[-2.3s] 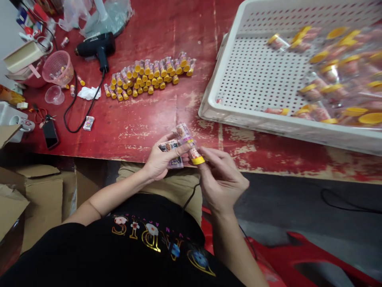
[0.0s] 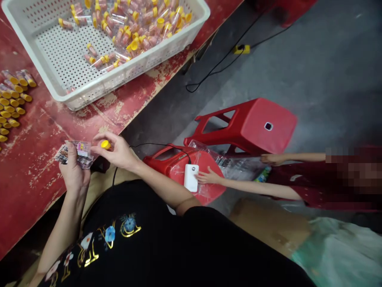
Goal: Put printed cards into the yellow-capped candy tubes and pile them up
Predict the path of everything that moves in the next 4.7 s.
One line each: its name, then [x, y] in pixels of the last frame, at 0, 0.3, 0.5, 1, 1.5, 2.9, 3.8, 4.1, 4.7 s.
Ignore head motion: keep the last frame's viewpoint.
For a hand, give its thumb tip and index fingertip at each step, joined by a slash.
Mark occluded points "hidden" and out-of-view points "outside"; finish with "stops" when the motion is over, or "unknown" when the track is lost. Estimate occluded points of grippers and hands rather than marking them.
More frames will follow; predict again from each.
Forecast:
bunch of printed cards: [75, 155] [74, 148] [80, 141] [90, 145] [97, 152] [87, 169] [84, 148] [93, 151] [83, 166]
yellow-capped candy tube: [103, 144] [217, 151] [206, 150] [171, 148] [124, 145] [106, 153] [103, 144] [122, 144] [95, 159]
left hand: [73, 142]/[71, 148] [73, 133]/[71, 141] [79, 127]/[76, 135] [91, 132]/[88, 139] [105, 141]/[103, 143] [81, 155]/[93, 161] [90, 137]/[86, 139] [89, 137]/[89, 141] [85, 151]/[91, 151]
right hand: [99, 144]/[101, 140] [207, 145]/[211, 144] unknown

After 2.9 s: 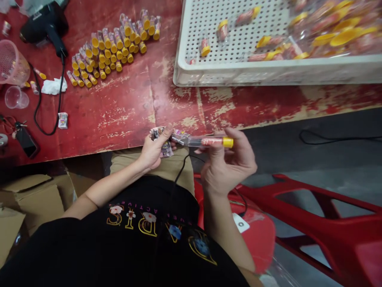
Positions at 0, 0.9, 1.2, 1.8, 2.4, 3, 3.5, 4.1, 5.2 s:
bunch of printed cards: [162, 141] [183, 120] [186, 128] [164, 136] [144, 132] [129, 115] [121, 119] [141, 122] [163, 133]
yellow-capped candy tube: [210, 142] [223, 131] [245, 146] [187, 139] [156, 123] [136, 97] hidden hidden hidden
yellow-capped candy tube: hidden hidden hidden hidden hidden hidden hidden [167, 115] [193, 136]
left hand: [175, 125]/[169, 136] [206, 112]/[187, 111] [199, 111]/[186, 115] [186, 123]/[181, 127] [159, 121]/[152, 110] [132, 97]/[130, 96] [124, 105]/[123, 105] [144, 103]/[143, 111] [182, 120]/[172, 125]
right hand: [213, 144]/[222, 130] [223, 150]/[225, 137] [246, 158]/[249, 146] [200, 159]/[203, 146] [163, 131]/[163, 125] [142, 94]/[144, 92] [171, 19]/[172, 22] [145, 114]/[152, 115] [187, 142]/[194, 123]

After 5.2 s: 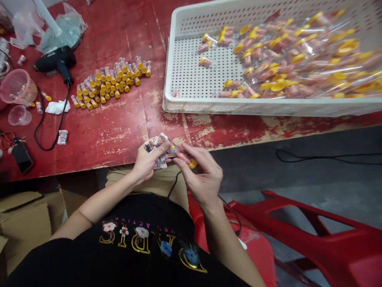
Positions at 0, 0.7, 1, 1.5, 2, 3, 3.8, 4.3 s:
bunch of printed cards: [156, 151] [152, 156] [140, 149] [111, 132] [124, 131] [148, 153] [148, 153] [151, 155]
yellow-capped candy tube: [181, 155] [165, 151] [152, 142] [118, 78] hidden hidden hidden hidden
yellow-capped candy tube: hidden hidden hidden hidden [191, 56] [180, 143] [184, 155] [185, 158]
left hand: [171, 142]/[164, 144] [168, 149]/[164, 151] [152, 139]/[153, 143] [108, 119]/[112, 121] [129, 116]/[128, 124] [154, 135]/[154, 140] [154, 139]/[153, 139] [155, 136]/[155, 142]
right hand: [177, 160]/[181, 144] [175, 160]/[175, 150] [159, 148]/[157, 140] [118, 80]/[113, 78] [173, 73]/[178, 71] [192, 135]/[181, 128] [187, 146]/[185, 140] [199, 141]/[192, 148]

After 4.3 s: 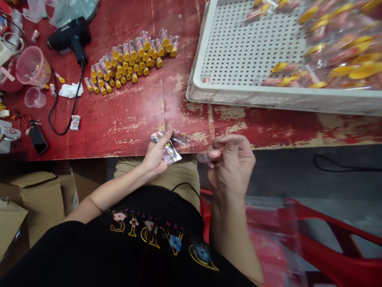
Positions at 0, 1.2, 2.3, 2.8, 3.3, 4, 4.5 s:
bunch of printed cards: [167, 147] [170, 148] [139, 127] [165, 127] [172, 150] [175, 153] [174, 150]
yellow-capped candy tube: [210, 155] [187, 139] hidden hidden hidden hidden hidden
yellow-capped candy tube: hidden hidden hidden [197, 109] [216, 144] [239, 156] [225, 161]
left hand: [175, 128]/[173, 134] [189, 138]/[180, 123] [143, 116]/[142, 114] [180, 112]/[171, 112] [187, 131]/[174, 138] stops
right hand: [235, 137]/[219, 145] [195, 147]/[198, 139] unknown

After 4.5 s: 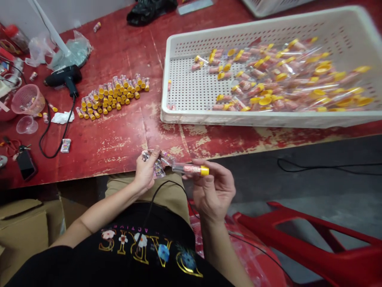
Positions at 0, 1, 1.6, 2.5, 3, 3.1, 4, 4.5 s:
bunch of printed cards: [155, 163] [154, 164] [126, 151] [146, 153] [174, 162] [181, 162] [158, 162] [157, 163]
yellow-capped candy tube: [191, 169] [171, 162] [129, 115] hidden hidden hidden hidden hidden
yellow-capped candy tube: hidden hidden hidden [199, 119] [205, 158] [213, 160] [194, 158] [177, 162]
left hand: [162, 147]/[157, 155] [170, 155]/[165, 149] [125, 134]/[128, 136] [146, 135]/[144, 143] [190, 147]/[181, 150] [192, 148]/[182, 151] [162, 140]/[161, 152] [168, 146]/[162, 151]
right hand: [207, 176]/[205, 165] [176, 173]/[176, 163] [133, 115]/[134, 111] [178, 121]/[187, 120] [192, 153]/[192, 153] [200, 153]/[196, 153] [197, 157]/[197, 146] [184, 174]/[189, 160]

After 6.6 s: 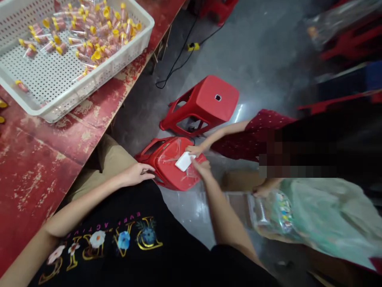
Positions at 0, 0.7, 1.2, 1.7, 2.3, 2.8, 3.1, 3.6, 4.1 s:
bunch of printed cards: hidden [100, 168] [60, 212] [47, 209] [57, 180] [62, 185] [71, 185] [73, 185] [69, 189]
yellow-capped candy tube: hidden hidden hidden hidden [64, 161] [70, 163] [75, 169] [76, 172] [69, 177]
left hand: [158, 179]/[160, 176] [103, 151]/[104, 152] [47, 203]/[53, 201] [30, 199]/[45, 201] [42, 166]/[52, 170] [38, 174]/[58, 174] [46, 170]/[63, 172] [51, 168]/[66, 175] [54, 176]/[69, 174]

